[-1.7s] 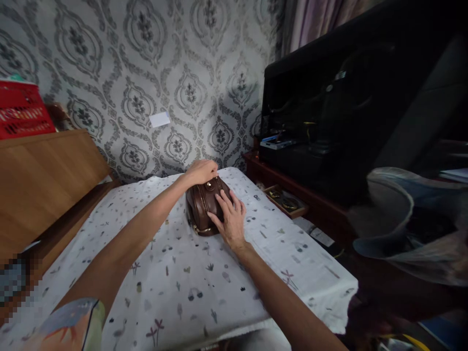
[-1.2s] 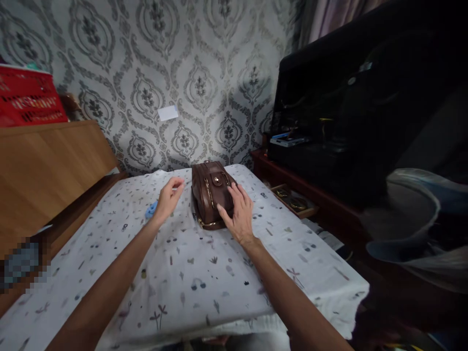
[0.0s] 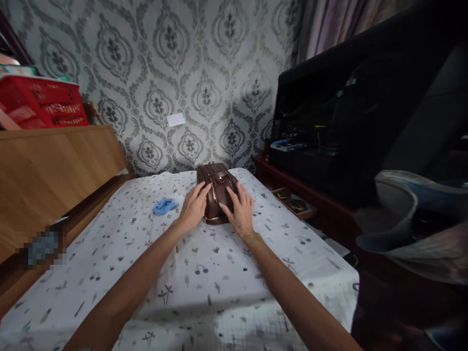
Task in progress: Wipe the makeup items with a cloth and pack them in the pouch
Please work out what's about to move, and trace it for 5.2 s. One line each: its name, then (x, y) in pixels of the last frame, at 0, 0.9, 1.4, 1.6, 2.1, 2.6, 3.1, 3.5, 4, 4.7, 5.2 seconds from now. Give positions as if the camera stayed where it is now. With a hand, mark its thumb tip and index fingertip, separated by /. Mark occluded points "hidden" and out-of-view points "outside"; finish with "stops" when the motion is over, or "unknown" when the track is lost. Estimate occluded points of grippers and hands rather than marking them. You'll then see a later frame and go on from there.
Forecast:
left hand: (204, 196)/(212, 184) (207, 191)/(211, 180) (208, 169)/(206, 175) (209, 170)/(205, 176) (210, 173)/(206, 179) (224, 171)/(224, 166) (228, 171)/(225, 176) (225, 170)/(225, 169) (222, 202)/(229, 194) (221, 208)/(232, 199) (222, 208)/(233, 199)
right hand: (221, 202)/(226, 188) (220, 203)/(226, 189) (221, 203)/(224, 189) (220, 203)/(224, 189) (221, 202)/(228, 187) (231, 197)/(238, 184) (229, 197)/(233, 186) (228, 198)/(243, 185) (226, 199)/(240, 185) (239, 193)/(240, 189) (240, 185)/(236, 187)

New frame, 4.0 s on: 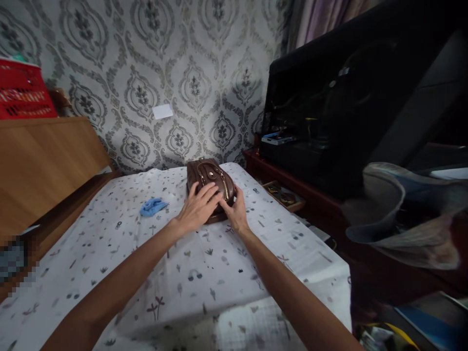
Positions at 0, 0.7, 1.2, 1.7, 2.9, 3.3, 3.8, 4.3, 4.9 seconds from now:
left hand: (214, 201)/(221, 193) (213, 207)/(225, 197) (214, 207)/(225, 197) (215, 207)/(225, 197) (218, 167)/(215, 170) (229, 178)/(225, 181) (199, 171)/(200, 172) (201, 171)/(198, 178) (205, 178)/(209, 174)
right hand: (219, 198)/(232, 182) (232, 190)/(232, 186) (233, 182)/(229, 184) (231, 187)/(233, 181) (224, 196)/(225, 189) (223, 196)/(225, 189) (222, 196)/(224, 189) (216, 200)/(216, 194) (216, 200)/(230, 183)

